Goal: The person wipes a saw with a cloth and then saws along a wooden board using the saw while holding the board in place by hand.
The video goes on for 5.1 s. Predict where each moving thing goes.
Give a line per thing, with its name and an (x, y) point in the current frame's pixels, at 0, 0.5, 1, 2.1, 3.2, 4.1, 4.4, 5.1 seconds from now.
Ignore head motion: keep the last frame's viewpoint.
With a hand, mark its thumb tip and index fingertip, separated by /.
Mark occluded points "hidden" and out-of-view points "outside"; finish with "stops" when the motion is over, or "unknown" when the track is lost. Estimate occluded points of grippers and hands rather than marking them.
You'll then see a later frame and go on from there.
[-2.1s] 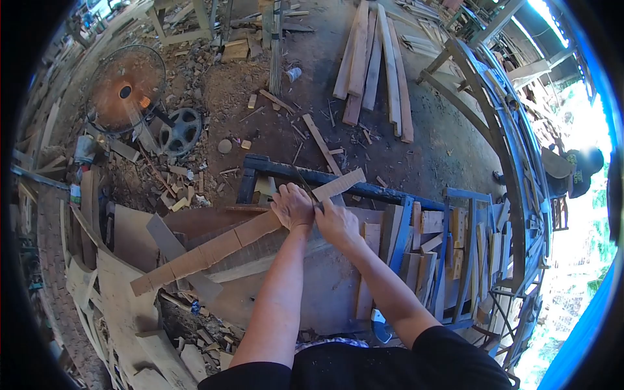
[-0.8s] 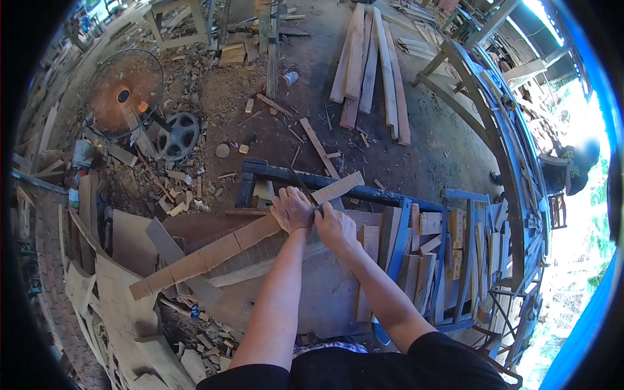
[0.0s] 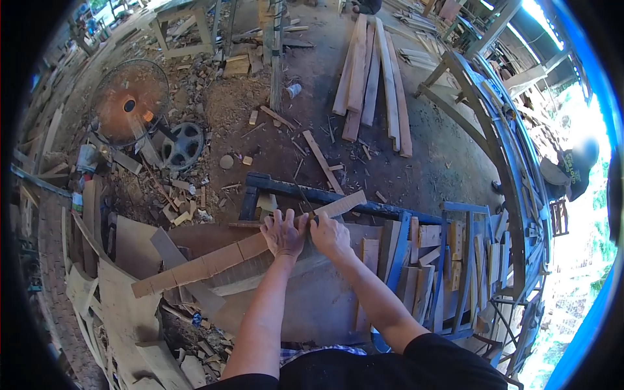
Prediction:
hand saw with blue-black handle: (309, 207) (313, 212) (321, 229) (322, 229) (321, 225) (348, 266) (355, 278) (362, 275)
long wooden board with cross cuts: (251, 246) (253, 246) (252, 245) (253, 246) (251, 249) (258, 247) (259, 252) (263, 254)
left hand: (302, 216)/(291, 217) (309, 228)/(299, 214) (307, 226)/(298, 214) (306, 225)/(297, 215) (306, 224)/(297, 213) (316, 234)/(308, 222) (323, 242)/(316, 229) (325, 244)/(319, 230)
right hand: (313, 223)/(322, 222) (317, 230)/(325, 228) (322, 244)/(331, 242) (324, 242)/(333, 242) (325, 241)/(334, 239) (357, 296)/(369, 290) (363, 306)/(371, 300) (367, 296)/(382, 274)

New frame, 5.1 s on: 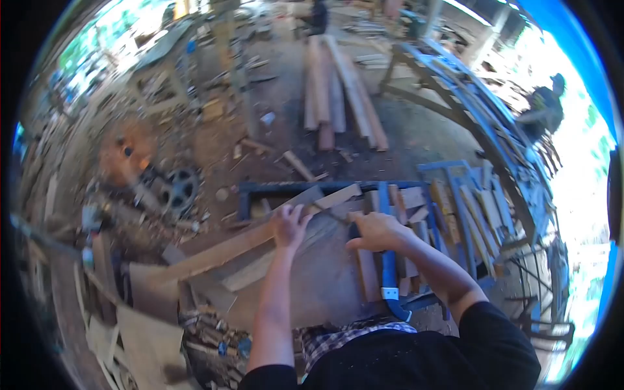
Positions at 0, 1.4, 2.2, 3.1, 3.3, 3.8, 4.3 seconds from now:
hand saw with blue-black handle: (340, 219) (321, 246) (330, 255) (394, 250) (382, 256) (364, 258) (376, 250)
long wooden board with cross cuts: (259, 235) (248, 242) (249, 250) (247, 247) (247, 247) (251, 236) (254, 242)
left hand: (310, 215)/(302, 205) (296, 223)/(285, 210) (301, 232)/(290, 224) (299, 231)/(304, 209) (301, 233)/(306, 212) (305, 218)/(299, 210) (297, 216)/(287, 208)
right hand: (349, 235)/(360, 218) (327, 278)/(339, 269) (339, 280)/(354, 269) (383, 270)/(389, 266) (376, 281)/(384, 277) (372, 290)/(378, 279) (388, 281)/(391, 268)

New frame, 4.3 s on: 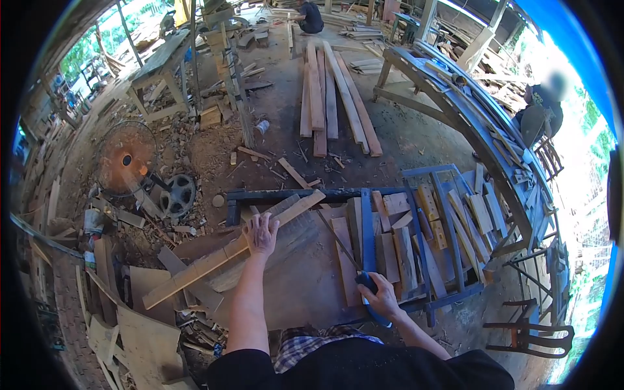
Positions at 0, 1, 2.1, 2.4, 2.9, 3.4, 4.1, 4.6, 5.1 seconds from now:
hand saw with blue-black handle: (349, 256) (307, 235) (309, 207) (313, 205) (300, 213) (295, 216) (304, 234) (339, 243) (300, 227)
left hand: (277, 223)/(268, 215) (257, 219)/(253, 222) (276, 221)/(268, 211) (277, 221)/(268, 212) (276, 220)/(265, 212) (276, 220)/(265, 210) (271, 229)/(258, 217) (259, 234)/(244, 225) (263, 214)/(254, 212)
right hand: (360, 288)/(365, 274) (317, 264)/(322, 256) (313, 224)/(319, 226) (317, 223)/(322, 227) (305, 232)/(314, 235) (299, 232)/(307, 235) (314, 255)/(320, 257) (347, 262)/(350, 262) (313, 246)/(320, 246)

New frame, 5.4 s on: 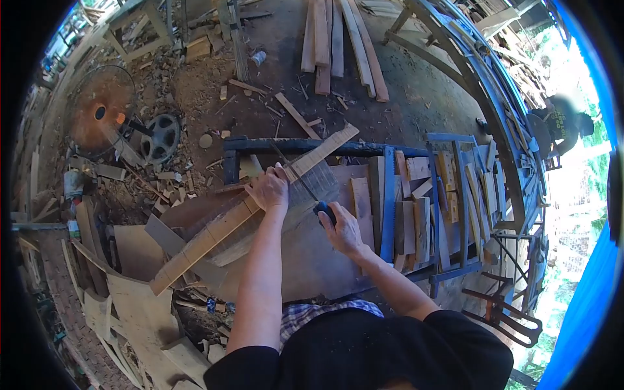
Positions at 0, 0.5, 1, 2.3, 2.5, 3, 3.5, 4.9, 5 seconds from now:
hand saw with blue-black handle: (305, 187) (292, 176) (304, 190) (294, 174) (306, 190) (297, 179) (295, 173) stops
right hand: (321, 213)/(328, 209) (305, 201)/(313, 199) (312, 211)/(321, 209) (309, 199)/(318, 196) (315, 208)/(324, 207) (308, 199)/(317, 196) (305, 190)/(316, 187) (303, 200)/(313, 196) (302, 196)/(312, 192)

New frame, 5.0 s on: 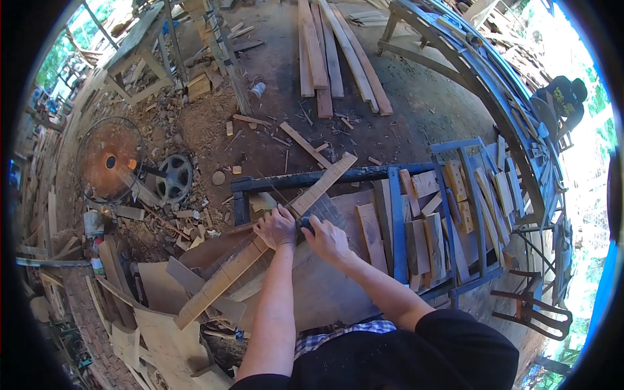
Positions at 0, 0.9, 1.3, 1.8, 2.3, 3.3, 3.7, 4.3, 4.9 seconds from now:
hand saw with blue-black handle: (293, 214) (304, 222) (307, 226) (300, 218) (288, 205) (306, 224) (302, 220) (299, 216) (289, 206)
right hand: (306, 233)/(316, 228) (318, 245)/(326, 239) (319, 246)/(327, 244) (314, 243)/(322, 239) (305, 230)/(314, 225) (319, 249)/(327, 243) (315, 244)/(323, 238) (311, 238)/(319, 233) (306, 231)/(315, 226)

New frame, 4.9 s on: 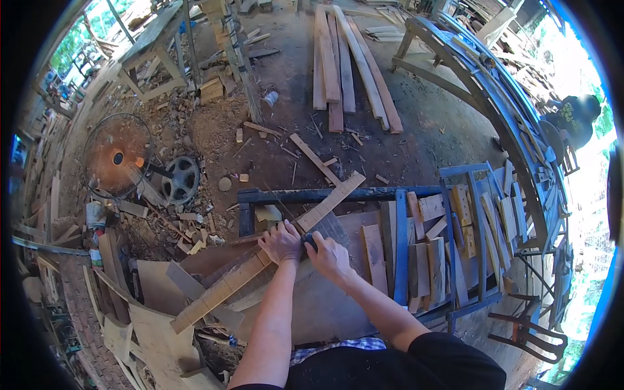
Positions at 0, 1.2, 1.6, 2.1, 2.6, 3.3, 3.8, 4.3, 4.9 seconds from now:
hand saw with blue-black handle: (295, 223) (299, 228) (300, 229) (308, 239) (298, 226) (305, 231) (293, 221) (307, 236) (329, 258)
right hand: (311, 249)/(320, 245) (309, 248)/(319, 244) (310, 249)/(319, 245) (317, 258)/(326, 254) (310, 248)/(318, 241) (316, 254)/(325, 250) (309, 247)/(319, 242) (317, 259)/(325, 254) (347, 286)/(355, 279)

